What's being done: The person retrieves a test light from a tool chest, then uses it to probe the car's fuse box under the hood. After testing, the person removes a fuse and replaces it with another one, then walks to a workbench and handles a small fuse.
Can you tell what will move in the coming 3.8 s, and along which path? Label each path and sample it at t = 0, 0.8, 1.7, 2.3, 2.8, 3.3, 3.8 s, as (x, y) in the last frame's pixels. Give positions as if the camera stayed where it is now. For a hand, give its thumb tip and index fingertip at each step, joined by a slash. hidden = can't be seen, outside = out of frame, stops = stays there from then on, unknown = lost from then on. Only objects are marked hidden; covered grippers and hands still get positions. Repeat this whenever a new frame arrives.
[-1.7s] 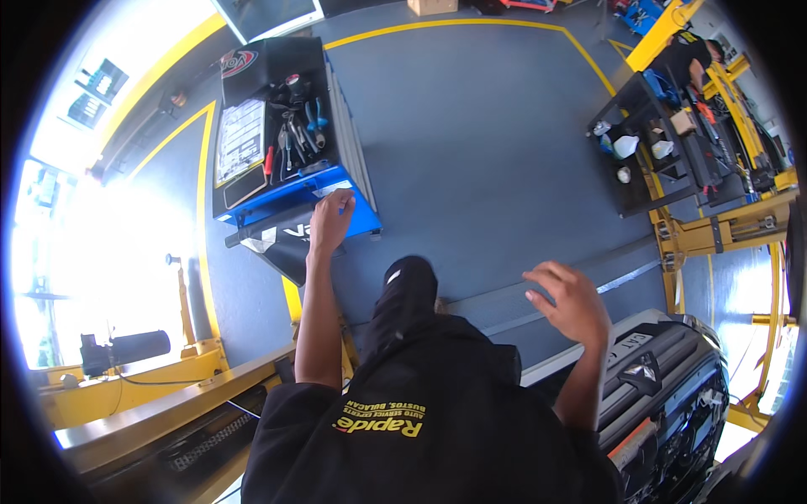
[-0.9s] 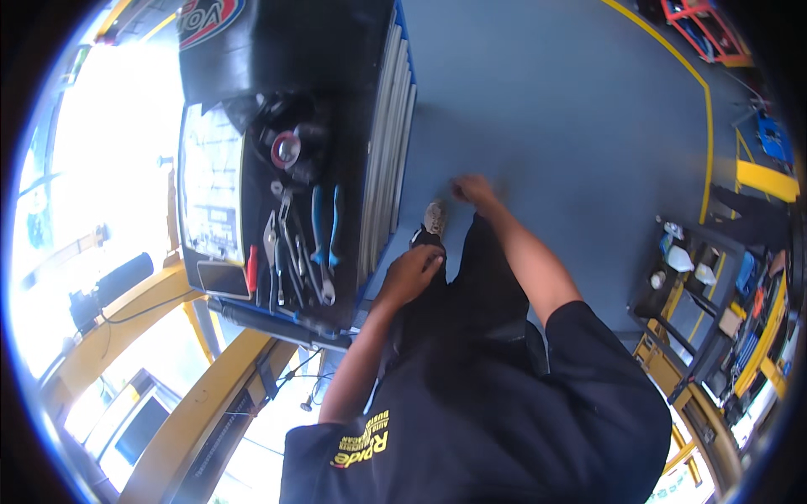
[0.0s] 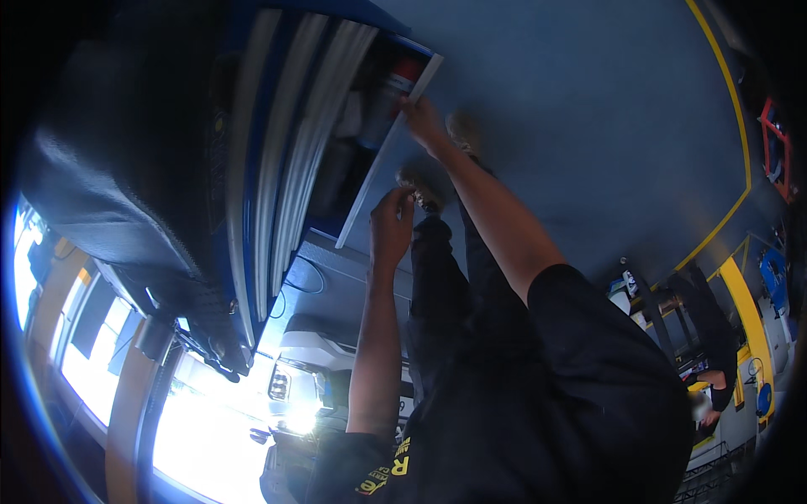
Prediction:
blue tool chest drawer: (375, 139) (420, 157) stops
grey impact wrench with red label: hidden (434, 111) (423, 211) (430, 162) (448, 111) (447, 116) hidden
test light with bulb and black coiled cord: hidden hidden hidden (451, 96) (594, 148) (637, 237) outside
left hand: (408, 198)/(411, 190) (443, 139)/(412, 124) (423, 252)/(402, 234) (430, 198)/(409, 184) (456, 139)/(428, 128) (437, 167)/(425, 156) outside
right hand: (396, 97)/(402, 105) (498, 156)/(506, 166) (432, 104)/(440, 87) (459, 121)/(469, 102) (576, 179)/(592, 141) (607, 291)/(632, 237) outside

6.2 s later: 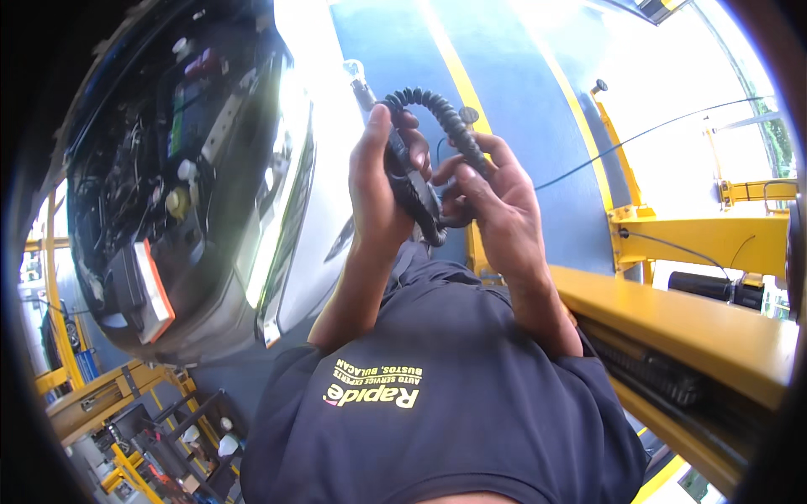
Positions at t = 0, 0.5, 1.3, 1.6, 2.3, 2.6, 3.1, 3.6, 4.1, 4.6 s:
test light with bulb and black coiled cord: (416, 151) (415, 20) outside outside outside outside (156, 63) (139, 105) (143, 136) (168, 174)
left hand: (365, 112)/(408, 123) outside outside outside outside outside/(270, 4) (144, 57)/(147, 60) (117, 97)/(112, 99) (113, 149)/(122, 143) (134, 194)/(155, 167)
right hand: (460, 166)/(457, 140) (481, 21)/(475, 32) outside outside outside outside (172, 30)/(154, 25) (143, 83)/(118, 83) (121, 58)/(118, 65) (175, 100)/(163, 121)

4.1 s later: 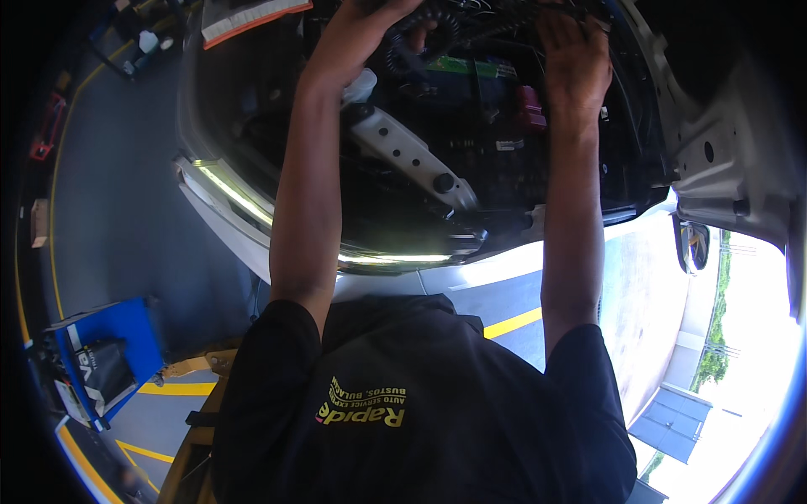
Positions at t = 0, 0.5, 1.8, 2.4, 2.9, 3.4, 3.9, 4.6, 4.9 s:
test light with bulb and black coiled cord: (422, 35) (357, 67) (333, 80) (336, 78) (341, 78) (338, 79) (386, 67) (425, 86) (477, 82)
left hand: outside (309, 29)/(343, 64) (299, 2)/(338, 7) outside/(359, 8) outside/(359, 13) outside/(364, 15) (369, 6)/(404, 29) (386, 0)/(404, 16) (325, 6)/(342, 12)
right hand: (590, 20)/(581, 13) (484, 74)/(459, 54) (455, 82)/(459, 91) (455, 91)/(457, 95) (446, 99)/(444, 112) (434, 102)/(434, 114) (445, 53)/(451, 43) (460, 37)/(465, 40) (510, 78)/(504, 70)

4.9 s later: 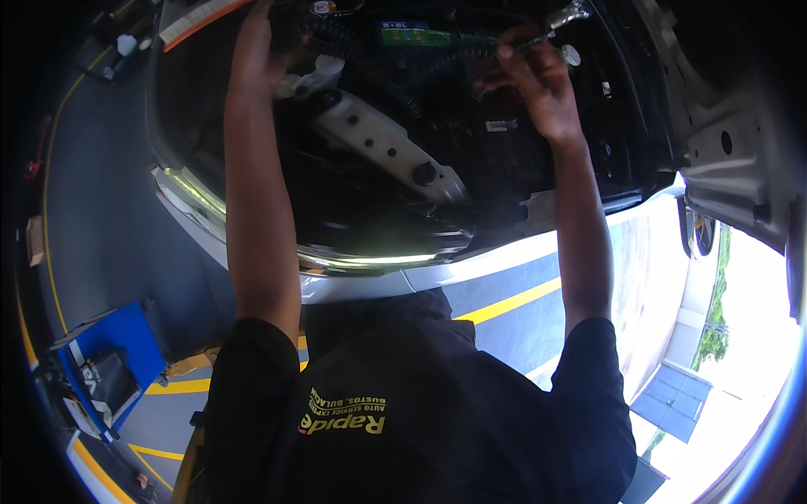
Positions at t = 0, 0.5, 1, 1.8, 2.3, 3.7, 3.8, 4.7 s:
test light with bulb and black coiled cord: (460, 57) (442, 93) (429, 104) (427, 101) (430, 100) (436, 102) (437, 103) (434, 97)
left hand: outside (291, 44)/(263, 59) (381, 11)/outside (397, 88)/(381, 73) (394, 84)/(380, 80) (400, 94)/(404, 83) (400, 95)/(407, 84) (390, 86)/(383, 75)
right hand: (498, 51)/(492, 42) (452, 100)/(454, 93) (446, 104)/(445, 97) (445, 112)/(441, 104) (459, 123)/(436, 108) (463, 135)/(455, 117) (465, 135)/(457, 118) (450, 114)/(446, 93)

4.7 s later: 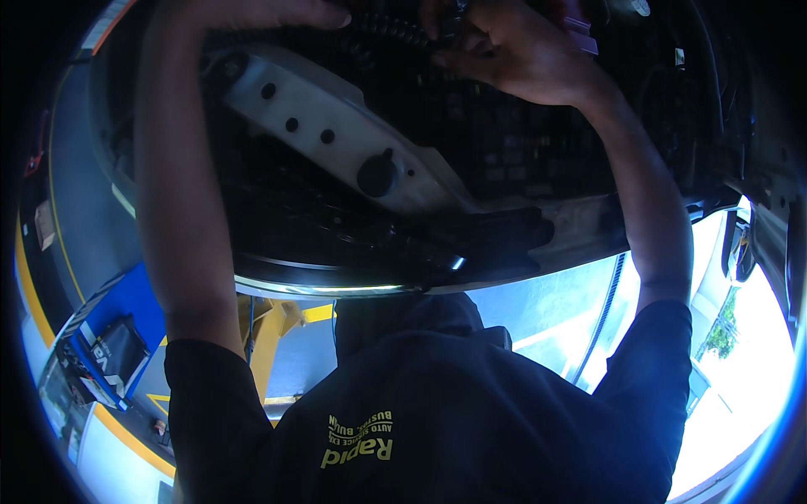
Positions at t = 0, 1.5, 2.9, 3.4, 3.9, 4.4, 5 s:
test light with bulb and black coiled cord: (416, 30) (419, 29) (435, 34) (429, 30) (430, 31) (429, 32) (434, 23)
left hand: (337, 21)/(333, 5) (344, 18)/(347, 8) (351, 30)/(351, 16) (356, 15)/(365, 5) (359, 23)/(360, 6) (352, 24)/(348, 11) (349, 24)/(354, 12)
right hand: (445, 57)/(435, 24) (454, 65)/(435, 30) (463, 58)/(456, 33) (473, 64)/(478, 58) (463, 57)/(455, 31) (460, 58)/(456, 34) (475, 73)/(465, 39)

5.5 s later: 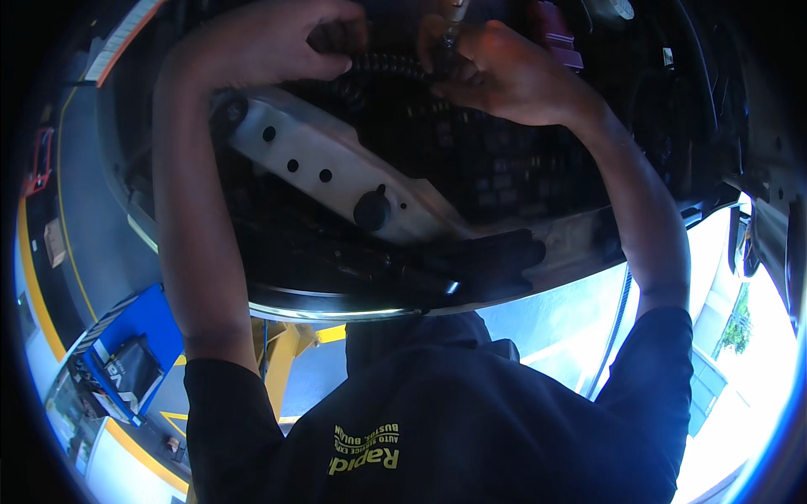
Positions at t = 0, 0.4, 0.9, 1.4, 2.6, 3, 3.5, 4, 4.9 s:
test light with bulb and black coiled cord: (414, 64) (413, 65) (416, 66) (411, 64) (415, 68) (419, 69) (419, 67) (419, 64) (431, 79)
right hand: (437, 88)/(429, 64) (444, 86)/(440, 68) (450, 82)/(445, 62) (465, 88)/(447, 68) (482, 94)/(473, 78) (464, 90)/(449, 65) (460, 85)/(449, 60) (463, 87)/(452, 67) (468, 105)/(467, 77)

